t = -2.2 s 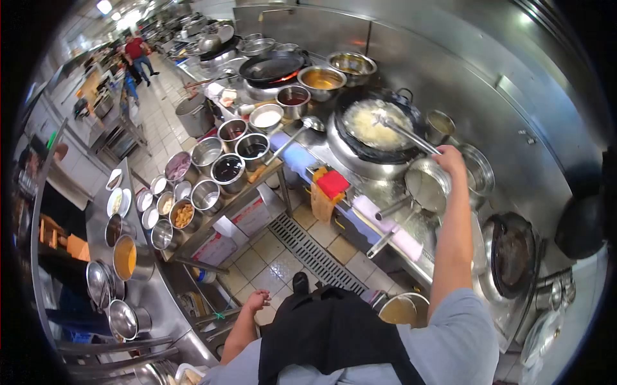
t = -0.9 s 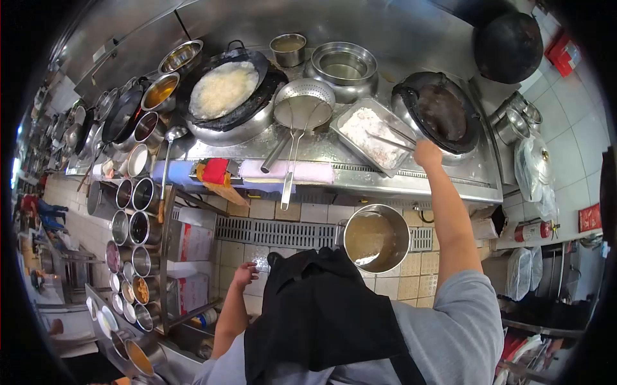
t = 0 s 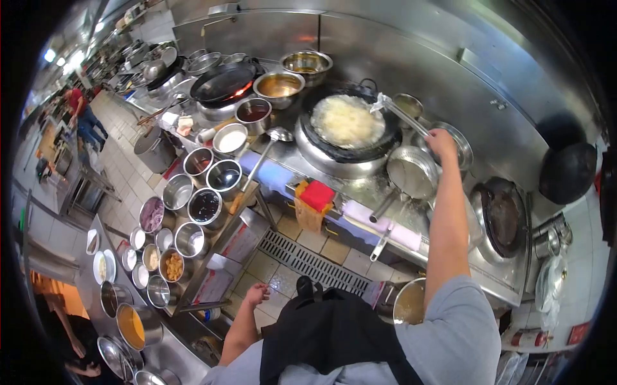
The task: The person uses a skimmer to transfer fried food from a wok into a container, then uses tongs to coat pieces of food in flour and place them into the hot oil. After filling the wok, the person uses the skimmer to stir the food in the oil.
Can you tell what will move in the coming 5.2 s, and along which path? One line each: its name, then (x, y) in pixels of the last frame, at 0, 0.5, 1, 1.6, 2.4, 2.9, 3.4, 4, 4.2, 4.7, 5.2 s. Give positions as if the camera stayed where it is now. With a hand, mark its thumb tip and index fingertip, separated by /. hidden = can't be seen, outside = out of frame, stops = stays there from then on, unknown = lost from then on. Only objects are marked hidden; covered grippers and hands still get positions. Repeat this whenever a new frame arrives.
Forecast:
metal tongs: (406, 117) (436, 128) (475, 238) (479, 243) (479, 232) (446, 158) (452, 145) (474, 229) (493, 232) (475, 229) (491, 227)
flour-coated food piece: hidden hidden hidden hidden (465, 217) (417, 129) hidden hidden hidden hidden hidden
left hand: (266, 287)/(268, 285) (261, 306)/(263, 306) (284, 264)/(287, 264) (302, 293)/(304, 292) (301, 294)/(303, 291) (283, 295)/(283, 294) (285, 311)/(285, 309) (309, 287)/(310, 284) (300, 300)/(301, 298) (296, 312)/(297, 309) (286, 312)/(288, 310)
right hand: (426, 136)/(430, 133) (452, 159)/(456, 155) (482, 259)/(490, 253) (486, 264)/(489, 261) (490, 247)/(494, 244) (467, 184)/(470, 175) (466, 174)/(470, 169) (492, 241)/(491, 236) (505, 247)/(506, 241) (490, 242)/(494, 234) (505, 244)/(509, 236)

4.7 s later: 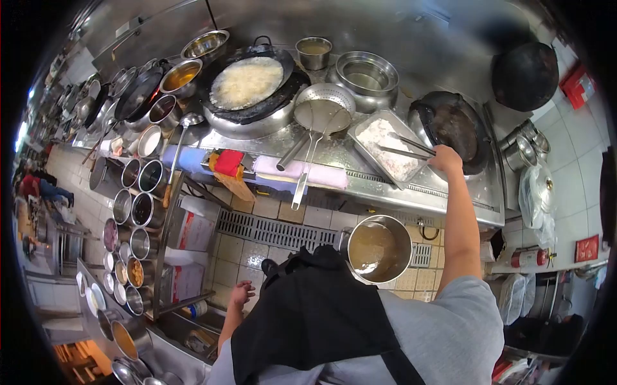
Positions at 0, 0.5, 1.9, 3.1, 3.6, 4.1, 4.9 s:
metal tongs: (408, 147) (417, 139) (411, 135) (248, 76) (405, 124) (400, 150) (432, 160)
left hand: (248, 282)/(250, 279) (242, 285)/(244, 282) (229, 285)/(230, 283) (235, 302)/(236, 297) (246, 297)/(249, 295) (252, 271)/(254, 266) (257, 284)/(259, 280)
right hand: (431, 159)/(435, 148) (443, 155)/(447, 144) (435, 147)/(435, 145) (267, 84)/(273, 85) (429, 141)/(432, 129) (419, 168)/(422, 161) (451, 177)/(456, 167)

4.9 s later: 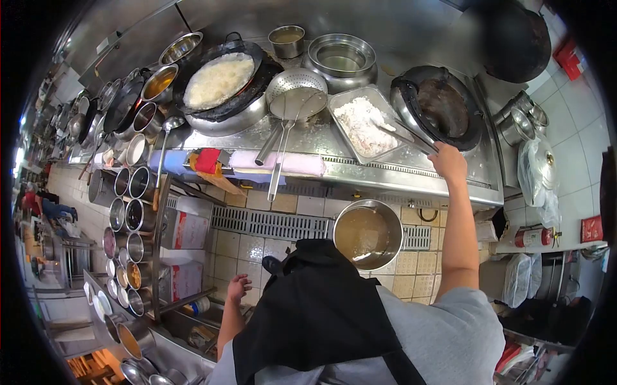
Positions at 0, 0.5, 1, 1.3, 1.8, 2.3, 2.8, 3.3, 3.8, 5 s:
metal tongs: (409, 138) (401, 118) (387, 124) (308, 74) (247, 58) (381, 103) (394, 113) (258, 46) (315, 60) (388, 164)
flour-coated food piece: hidden hidden (358, 111) (263, 63) hidden hidden hidden hidden hidden hidden
flour-coated food piece: hidden hidden hidden hidden hidden hidden (364, 101) (227, 51) hidden hidden
left hand: (244, 278)/(247, 274) (240, 289)/(242, 285) (232, 292)/(234, 288) (229, 292)/(230, 289) (234, 307)/(235, 305) (205, 265)/(208, 263) (220, 262)/(223, 259) (226, 289)/(227, 287) (245, 304)/(246, 300) (231, 258)/(235, 254)
right hand: (431, 154)/(437, 143) (424, 137)/(427, 127) (414, 136)/(417, 130) (341, 89)/(346, 75) (264, 68)/(274, 65) (395, 122)/(401, 119) (421, 124)/(423, 122) (284, 52)/(290, 44) (348, 70)/(349, 59) (407, 188)/(416, 177)

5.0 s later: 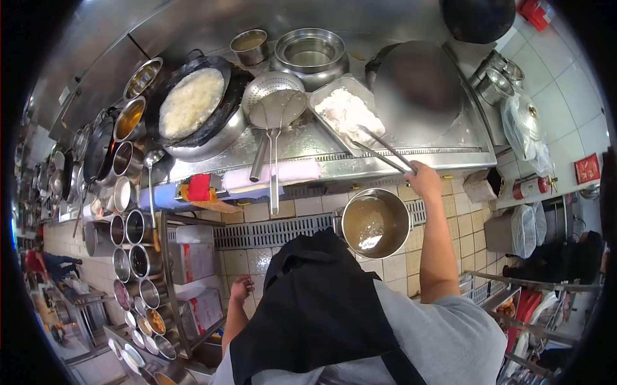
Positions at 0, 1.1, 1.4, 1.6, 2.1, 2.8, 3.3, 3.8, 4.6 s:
metal tongs: (385, 153) (235, 95) (243, 85) (336, 85) (366, 118) (363, 95) (224, 75) (365, 109) (297, 67)
left hand: (248, 279)/(250, 274) (246, 292)/(248, 289) (240, 294)/(241, 292) (251, 296)/(253, 293) (253, 274)/(255, 269) (257, 292)/(258, 287) (255, 310)/(256, 307) (257, 294)/(259, 290) (258, 306)/(259, 303)
right hand: (408, 172)/(414, 160) (269, 103)/(275, 90) (276, 104)/(283, 92) (363, 110)/(371, 98) (395, 125)/(394, 123) (393, 116)/(396, 106) (250, 87)/(259, 79) (392, 117)/(396, 107) (331, 84)/(335, 73)

